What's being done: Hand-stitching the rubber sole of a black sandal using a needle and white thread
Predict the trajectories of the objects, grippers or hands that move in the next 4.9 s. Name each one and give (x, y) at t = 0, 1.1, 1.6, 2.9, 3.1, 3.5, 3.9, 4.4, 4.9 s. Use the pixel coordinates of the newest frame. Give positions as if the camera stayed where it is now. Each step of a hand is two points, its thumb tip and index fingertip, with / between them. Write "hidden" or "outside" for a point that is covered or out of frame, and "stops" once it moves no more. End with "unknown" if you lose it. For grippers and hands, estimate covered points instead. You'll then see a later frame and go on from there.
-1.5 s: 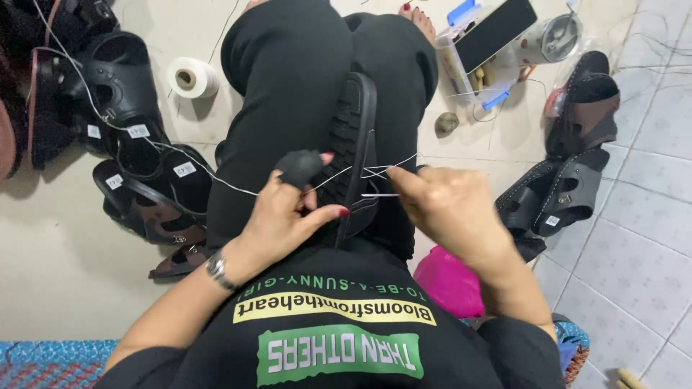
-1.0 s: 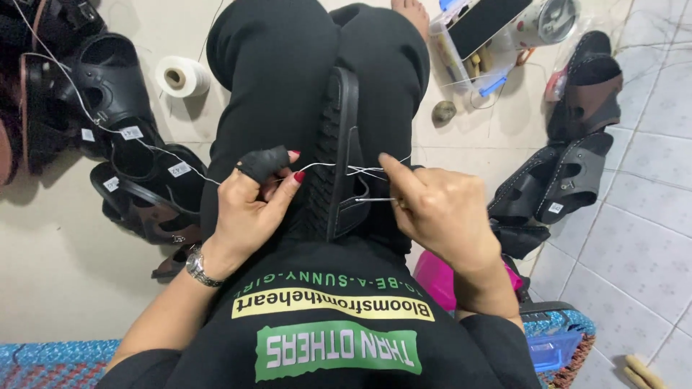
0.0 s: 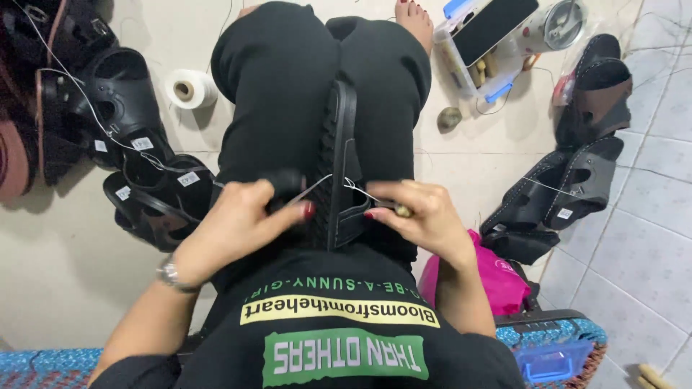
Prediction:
wooden-handled stitching needle: (398, 209) (393, 186) (387, 187) (384, 187) (379, 183) (380, 186) (381, 188) (365, 169) (368, 180)
white thread: (346, 180) (354, 187) (349, 189) (340, 182) (342, 181) (344, 184) (346, 189) (325, 189) (329, 179)
left hand: (312, 210)/(294, 204) (324, 221)/(326, 123) (335, 214)/(336, 125) (230, 155)/(221, 154) (277, 194)/(241, 107) (323, 216)/(326, 124) (325, 221)/(331, 128) (291, 220)/(288, 214) (347, 203)/(326, 181)
right hand: (375, 211)/(376, 180) (393, 199)/(363, 173) (392, 197)/(356, 172) (397, 205)/(371, 176) (388, 196)/(356, 170) (386, 197)/(350, 171) (385, 202)/(355, 177) (368, 182)/(365, 168) (379, 190)/(356, 174)

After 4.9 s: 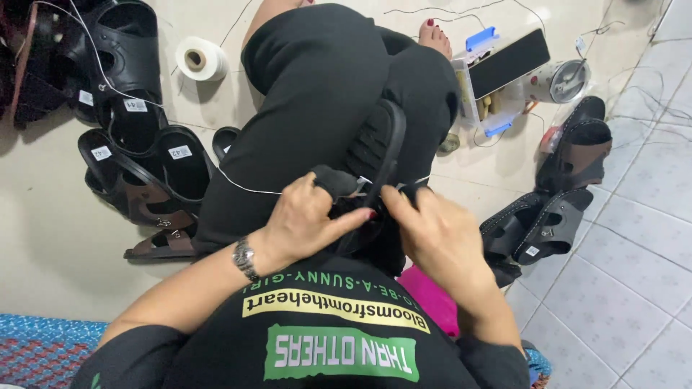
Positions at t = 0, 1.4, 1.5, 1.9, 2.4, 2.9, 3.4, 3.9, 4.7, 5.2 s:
black rubber-soled sandal: (373, 168) (368, 177) stops
wooden-handled stitching needle: (396, 197) (627, 251) (642, 255) (594, 215) (448, 204) (428, 211) (423, 201) (402, 198) (445, 242) (468, 227)
white thread: (357, 188) (374, 187) (371, 189) (365, 189) (376, 185) (364, 193) (380, 194) (374, 192) (369, 190) (389, 198)
left hand: (370, 215)/(355, 189) (150, 111)/(136, 103) (238, 151)/(237, 141) (322, 211)/(331, 175) (341, 192)/(317, 175) (208, 116)/(171, 108) (356, 218)/(384, 131) (353, 199)/(343, 161) (346, 209)/(335, 156) (372, 219)/(370, 153)

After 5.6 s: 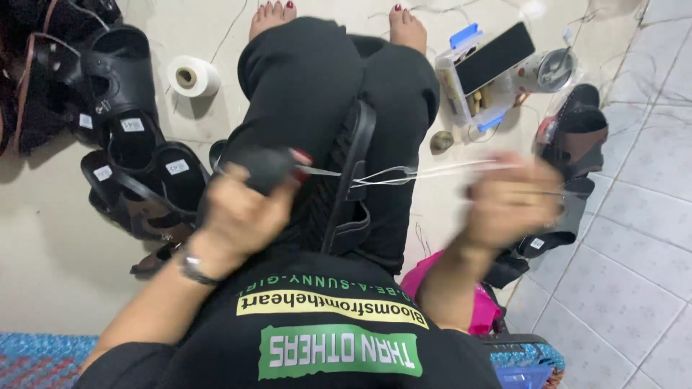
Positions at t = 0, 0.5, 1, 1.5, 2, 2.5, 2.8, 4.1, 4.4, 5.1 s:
black rubber-soled sandal: (348, 178) (348, 178) (348, 178) (355, 188) (356, 187) (360, 184) stops
wooden-handled stitching needle: (519, 193) (416, 215) (438, 157) (410, 193) (391, 189) (387, 186) (396, 199) (637, 258) (435, 211) (438, 186)
white thread: (357, 179) (366, 192) (369, 188) (364, 190) (359, 187) (353, 191) (355, 188) (369, 182) (374, 185) (364, 182)
left hand: (281, 168)/(260, 164) (339, 217)/(314, 204) (326, 245)/(289, 255) (335, 220)/(343, 124) (350, 211)/(365, 137) (325, 201)/(338, 185) (364, 213)/(345, 176) (237, 146)/(225, 151) (341, 213)/(337, 213) (190, 135)/(171, 138)
right hand: (505, 171)/(501, 169) (409, 211)/(411, 194) (417, 147)/(417, 157) (404, 204)/(380, 177) (391, 199)/(367, 174) (386, 189)/(384, 178) (406, 200)/(380, 184) (641, 245)/(676, 244) (392, 217)/(394, 213) (431, 185)/(416, 154)

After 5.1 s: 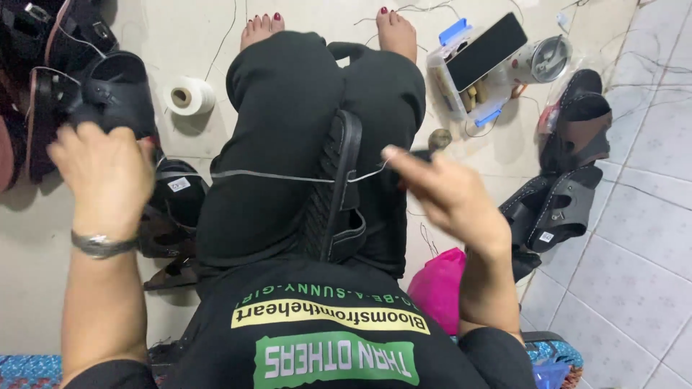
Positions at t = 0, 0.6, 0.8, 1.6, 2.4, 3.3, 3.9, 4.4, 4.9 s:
black rubber-soled sandal: (337, 186) (338, 195) (331, 195) (329, 179) (335, 185) (346, 187) (346, 187) (346, 187) (358, 161)
wooden-handled stitching needle: (419, 179) (387, 184) (372, 187) (352, 169) (422, 207) (636, 213) (435, 173) (416, 146) (381, 93)
white thread: (346, 180) (345, 190) (336, 190) (319, 189) (345, 177) (356, 177) (357, 173) (346, 171) (304, 187)
left hand: (171, 144)/(152, 148) (326, 220)/(339, 139) (326, 222)/(333, 145) (321, 205)/(319, 189) (312, 219)/(292, 159) (173, 128)/(128, 123) (332, 181)/(312, 169) (312, 223)/(288, 242) (360, 224)/(330, 202)
right hand: (413, 180)/(394, 148) (392, 198)/(355, 178) (378, 201)/(346, 181) (356, 174)/(345, 166) (379, 217)/(386, 183) outside/(666, 212) (423, 176)/(418, 180) (391, 125)/(392, 132) (353, 102)/(375, 61)

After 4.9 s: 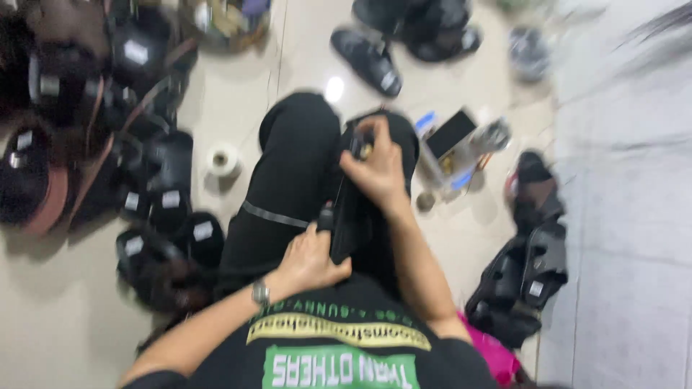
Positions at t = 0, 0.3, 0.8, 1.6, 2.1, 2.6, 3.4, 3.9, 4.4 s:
black rubber-soled sandal: (348, 200) (341, 199) (341, 212) (338, 212) (337, 204) (331, 205) (337, 206) stops
wooden-handled stitching needle: (365, 150) (363, 173) (422, 220) (369, 217) (358, 209) (411, 248) (374, 236) (361, 231) hidden
white thread: (303, 225) (305, 225) (345, 207) (338, 210) (330, 205) (339, 204) (347, 211) (344, 207) (342, 208)
left hand: (348, 265)/(323, 247) (344, 257)/(323, 245) (171, 168)/(142, 163) (328, 228)/(345, 174) (303, 211)/(315, 196) (336, 225)/(314, 204) (323, 217)/(323, 187) (312, 208)/(312, 190) (239, 177)/(238, 160)
right hand: (345, 156)/(361, 129) (338, 170)/(355, 150) (417, 226)/(404, 195) (370, 224)/(349, 200) (359, 213)/(354, 200) (405, 250)/(382, 221) (382, 235)/(364, 211) (370, 219)/(358, 205) unknown

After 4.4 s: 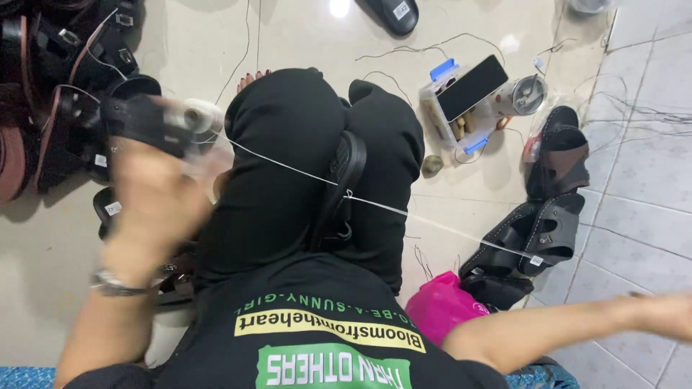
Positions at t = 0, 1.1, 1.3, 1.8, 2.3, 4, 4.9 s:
wooden-handled stitching needle: hidden (400, 214) (395, 205) (374, 215) (369, 197) (637, 256) (428, 156)
left hand: (216, 162)/(212, 139) (220, 150)/(203, 107) (321, 224)/(345, 138) (325, 230)/(349, 156) (306, 221)/(317, 200) (138, 139)/(122, 112) (315, 225)/(278, 235)

